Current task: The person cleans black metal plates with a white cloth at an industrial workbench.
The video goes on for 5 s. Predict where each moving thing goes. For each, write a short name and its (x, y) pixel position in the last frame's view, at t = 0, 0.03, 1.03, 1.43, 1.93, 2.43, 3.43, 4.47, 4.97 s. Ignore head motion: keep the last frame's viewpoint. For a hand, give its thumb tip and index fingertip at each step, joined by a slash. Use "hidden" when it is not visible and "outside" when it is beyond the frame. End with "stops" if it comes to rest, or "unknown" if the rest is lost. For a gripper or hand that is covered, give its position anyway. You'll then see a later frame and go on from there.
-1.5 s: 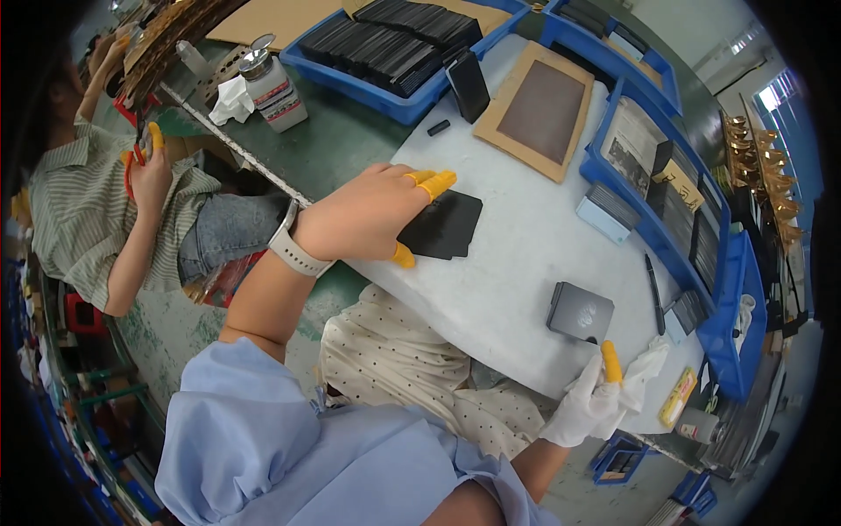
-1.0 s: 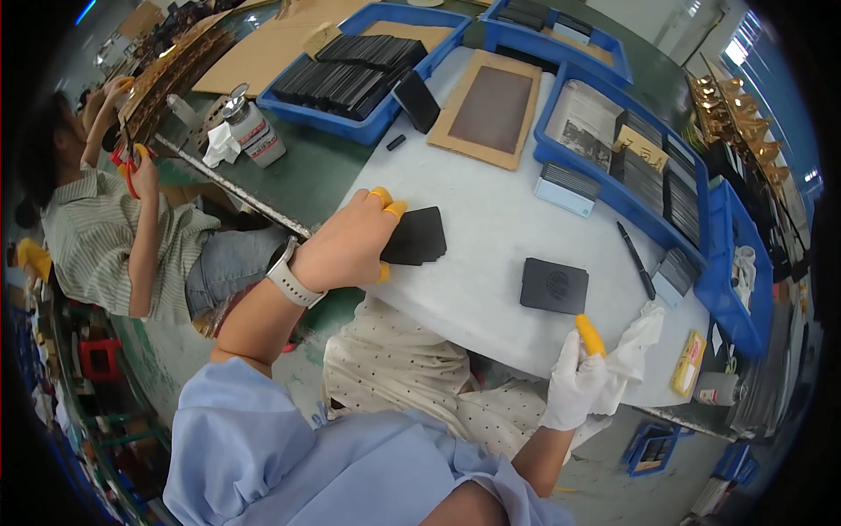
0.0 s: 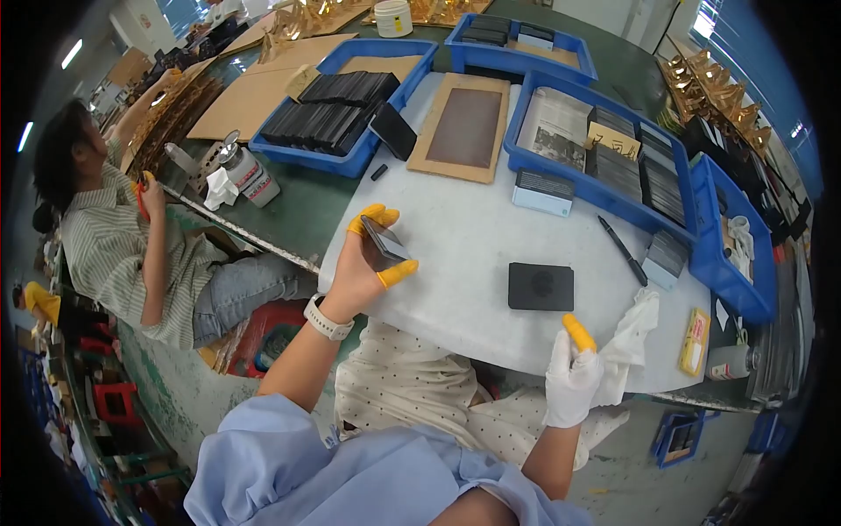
stack of black metal plates: (385, 241) (385, 240) (493, 371) (496, 333) (412, 175) (338, 31) hidden (325, 49) (325, 49)
left hand: (402, 261)/(374, 201) (404, 261)/(376, 202) (489, 395)/(502, 325) (437, 358)/(463, 296) (385, 186)/(374, 175) (321, 36)/(312, 37) (366, 40)/(368, 34) (389, 63)/(386, 65) (393, 61)/(388, 64)
right hand: (554, 331)/(558, 326) (554, 332)/(558, 326) (503, 345)/(526, 304) (511, 335)/(541, 301) (548, 305)/(544, 297) (570, 384)/(570, 373) (608, 394)/(619, 387) (597, 355)/(606, 346) (594, 354)/(604, 339)

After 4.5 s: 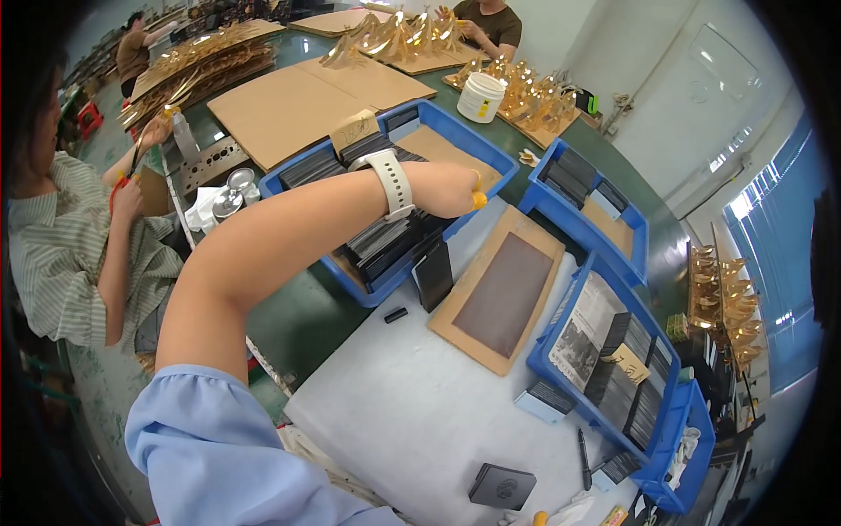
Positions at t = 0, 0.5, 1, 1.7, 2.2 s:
left hand: (466, 195)/(458, 186) (473, 196)/(461, 187) (437, 193)/(447, 186) (426, 201)/(436, 185) (416, 190)/(429, 178)

